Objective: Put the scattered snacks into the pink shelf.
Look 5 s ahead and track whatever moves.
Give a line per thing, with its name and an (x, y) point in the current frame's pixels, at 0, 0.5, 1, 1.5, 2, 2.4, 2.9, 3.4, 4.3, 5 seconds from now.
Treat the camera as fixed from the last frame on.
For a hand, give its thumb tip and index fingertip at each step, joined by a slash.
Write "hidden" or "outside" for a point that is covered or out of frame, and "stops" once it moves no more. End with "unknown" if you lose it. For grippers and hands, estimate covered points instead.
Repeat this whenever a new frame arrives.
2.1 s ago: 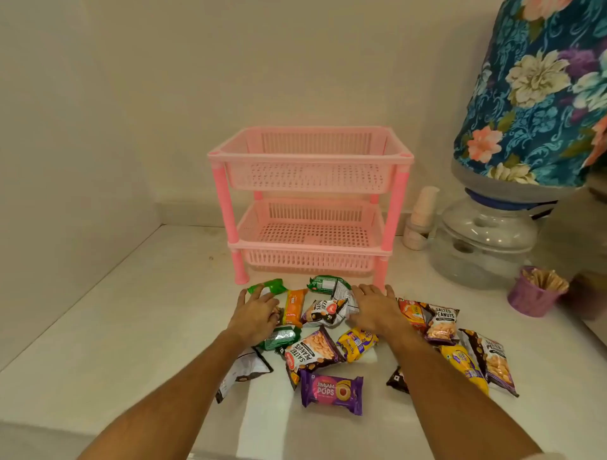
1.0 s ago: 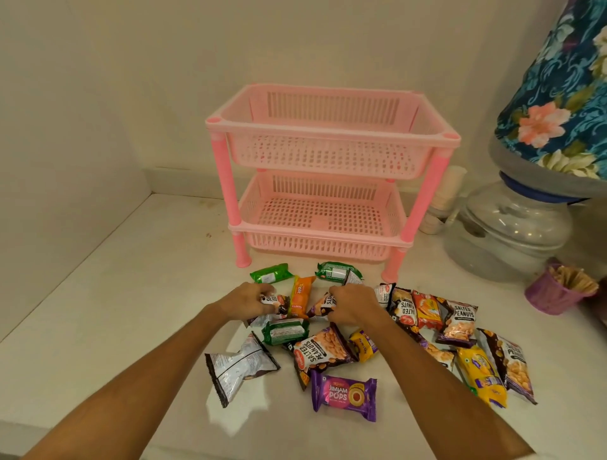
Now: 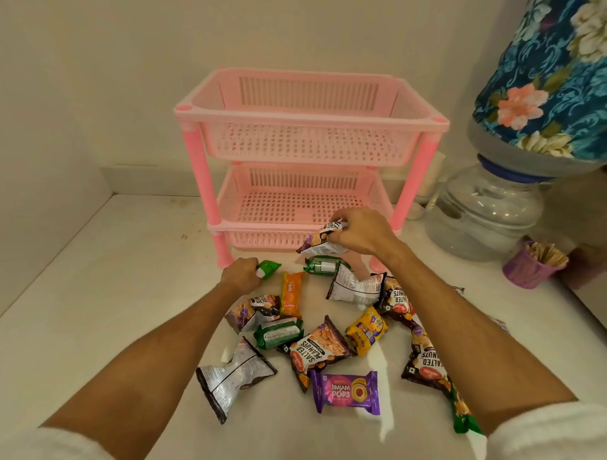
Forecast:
small light green snack packet: (266, 269) (273, 256) (273, 199) (258, 182) (258, 192) (251, 215) stops
salted peanuts packet: (323, 240) (326, 199) (336, 197) (334, 206) (342, 196) stops
orange snack packet: (291, 294) (291, 294) (291, 294) (291, 294) (291, 294) (291, 294) (291, 294) (296, 294) (280, 195) (241, 58)
silver-backed snack packet: (356, 286) (356, 286) (356, 286) (356, 286) (356, 286) (356, 286) (356, 286) (348, 282) (326, 166) (355, 73)
left hand: (259, 278)/(255, 272) (267, 259)/(270, 246) (272, 207)/(269, 192) (261, 195)/(252, 192) (258, 207)/(253, 207) (267, 202)/(258, 197) (301, 267)/(290, 265) (294, 295)/(288, 281) (289, 196)/(272, 193) (244, 63)/(229, 57)
right hand: (329, 236)/(330, 222) (336, 197)/(337, 190) (348, 204)/(354, 196) (348, 202)/(362, 199) (318, 216)/(320, 209) (334, 253)/(335, 249) (348, 298)/(353, 265) (353, 296)/(351, 266) (332, 187)/(344, 148) (361, 83)/(377, 70)

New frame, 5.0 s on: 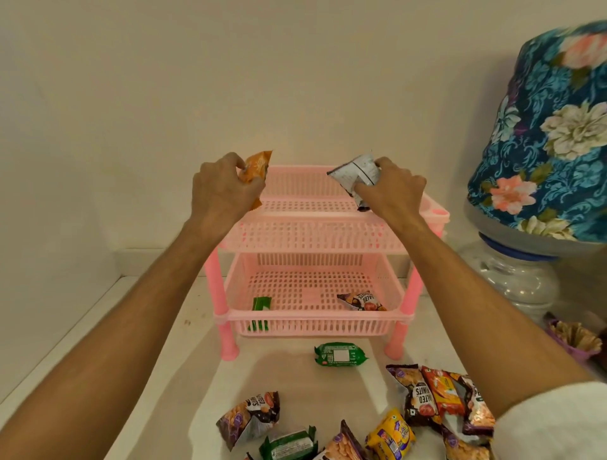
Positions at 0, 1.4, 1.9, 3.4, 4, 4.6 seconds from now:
orange snack packet: (255, 172) (244, 236) stops
silver-backed snack packet: (357, 176) (371, 226) stops
salted peanuts packet: (249, 417) (249, 417) (249, 417) (272, 312) (287, 283) (289, 296)
dark green biscuit packet: (340, 355) (340, 355) (340, 355) (319, 328) (335, 294) (329, 289)
left hand: (257, 174)/(244, 169) (265, 187)/(250, 194) (298, 298)/(282, 304) (272, 309)/(270, 295) (289, 274)/(277, 278) (288, 283)/(282, 284)
right hand: (362, 183)/(375, 170) (321, 288)/(322, 291) (341, 329)/(344, 329) (322, 332)/(315, 307) (334, 294)/(335, 280) (329, 296)/(337, 286)

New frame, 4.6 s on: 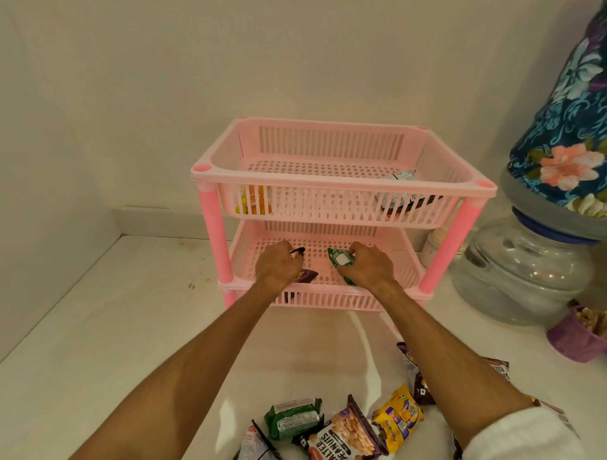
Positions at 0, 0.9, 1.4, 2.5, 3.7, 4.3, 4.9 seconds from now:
dark green biscuit packet: (342, 263) (342, 277) stops
dark green biscuit packet: (293, 418) (293, 418) (297, 412) (305, 128) (297, 198) stops
salted peanuts packet: (342, 436) (342, 436) (332, 448) (371, 187) (353, 160) (359, 189) (359, 189)
left hand: (298, 254)/(291, 254) (306, 426)/(308, 389) (297, 427)/(296, 393) (317, 125)/(298, 121) (313, 169)/(287, 166) (313, 165)/(310, 163) (296, 357)/(296, 338)
right hand: (341, 270)/(350, 259) (321, 371)/(332, 346) outside/(323, 408) (370, 191)/(377, 170) (363, 162)/(378, 163) (363, 144)/(374, 134) (352, 346)/(344, 324)

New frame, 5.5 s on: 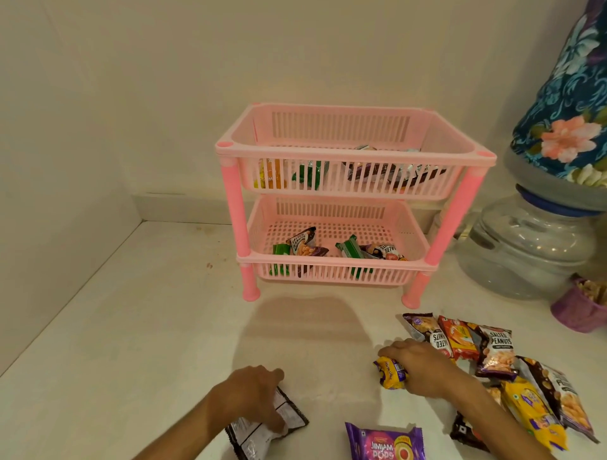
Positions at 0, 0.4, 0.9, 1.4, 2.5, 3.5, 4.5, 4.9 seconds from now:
silver-backed snack packet: (265, 423) (271, 386) (293, 194) (286, 97) (294, 139) stops
yellow snack packet: (391, 372) (378, 341) (368, 185) (346, 104) (332, 142) stops
purple Jimjam Pops packet: (385, 444) hidden hidden hidden hidden (396, 452) (331, 217) (333, 216)
salted peanuts packet: (430, 334) (430, 334) (430, 334) (430, 334) (430, 334) (431, 338) (393, 261) (370, 233)
left hand: (283, 430)/(278, 382) (287, 376)/(283, 349) (301, 179)/(293, 155) (293, 81)/(272, 67) (362, 58)/(330, 67) outside/(392, 418) (335, 229)/(325, 225) (338, 214)/(337, 207)
right hand: (401, 376)/(379, 354) (382, 357)/(371, 333) (367, 199)/(364, 156) (338, 108)/(357, 102) (367, 82)/(359, 76) (438, 338)/(444, 331) (387, 251)/(391, 256) (370, 226)/(378, 222)

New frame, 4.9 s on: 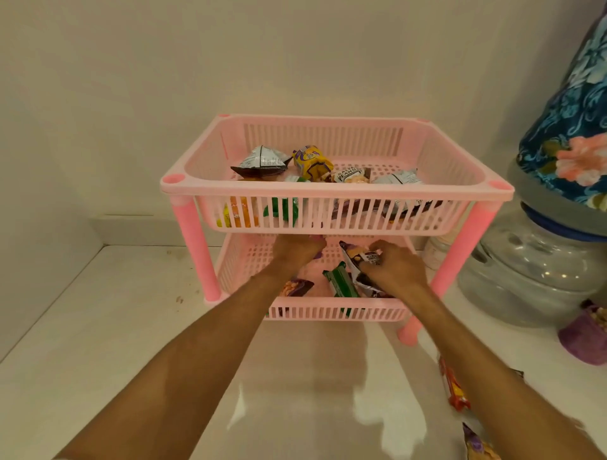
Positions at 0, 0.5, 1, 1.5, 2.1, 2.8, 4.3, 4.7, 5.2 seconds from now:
salted peanuts packet: (361, 267) (352, 253) (363, 254) stops
salted peanuts packet: (479, 447) (479, 447) (479, 447) (479, 447) outside (384, 371) (266, 252) (263, 252) (260, 252)
green and orange biscuit packet: outside outside outside outside outside outside (300, 248) (299, 254) (299, 254)
left hand: (324, 244)/(322, 235) (337, 243)/(330, 235) (348, 258)/(346, 243) (450, 437)/(446, 394) outside/(507, 454) (381, 398)/(381, 333) (266, 264)/(263, 228) (281, 255)/(281, 221) (372, 326)/(381, 294)
right hand: (361, 259)/(370, 252) (360, 232)/(363, 234) (382, 280)/(383, 257) (501, 390)/(507, 375) outside outside (297, 245)/(301, 237) (308, 239)/(307, 238) (383, 313)/(380, 297)

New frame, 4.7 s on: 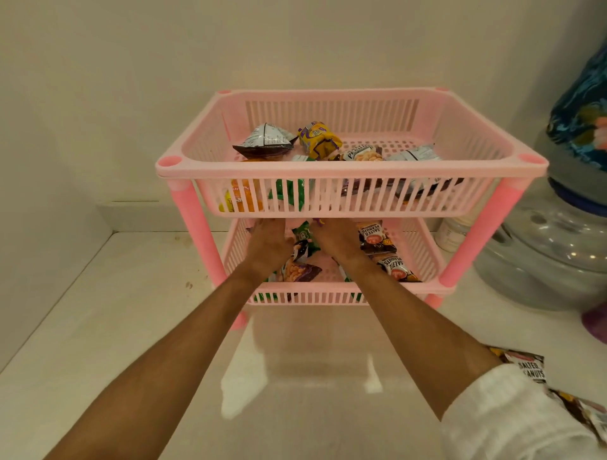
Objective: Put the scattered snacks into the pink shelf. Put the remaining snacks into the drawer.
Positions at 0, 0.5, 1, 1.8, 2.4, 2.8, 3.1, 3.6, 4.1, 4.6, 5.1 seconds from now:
long yellow snack packet: outside outside outside (570, 440) outside (516, 101) (423, 95) (407, 134) stops
red and yellow snack packet: (483, 371) (483, 371) (483, 371) (483, 371) (490, 370) (481, 363) (475, 263) (376, 84) (352, 147) (448, 183) hidden
left hand: (289, 240)/(287, 204) (383, 311)/(394, 278) (425, 393)/(433, 356) (444, 387)/(438, 338) (473, 394)/(472, 340) (461, 375)/(483, 320) (450, 296)/(469, 209) (375, 116)/(356, 71) (374, 136)/(351, 105) outside outside
right hand: (316, 222)/(315, 221) (396, 298)/(392, 282) (539, 439)/(560, 408) (545, 444)/(559, 408) (599, 191)/outside (503, 121)/(529, 66) (423, 110)/(437, 80) (411, 113)/(421, 93) (594, 145)/outside outside outside

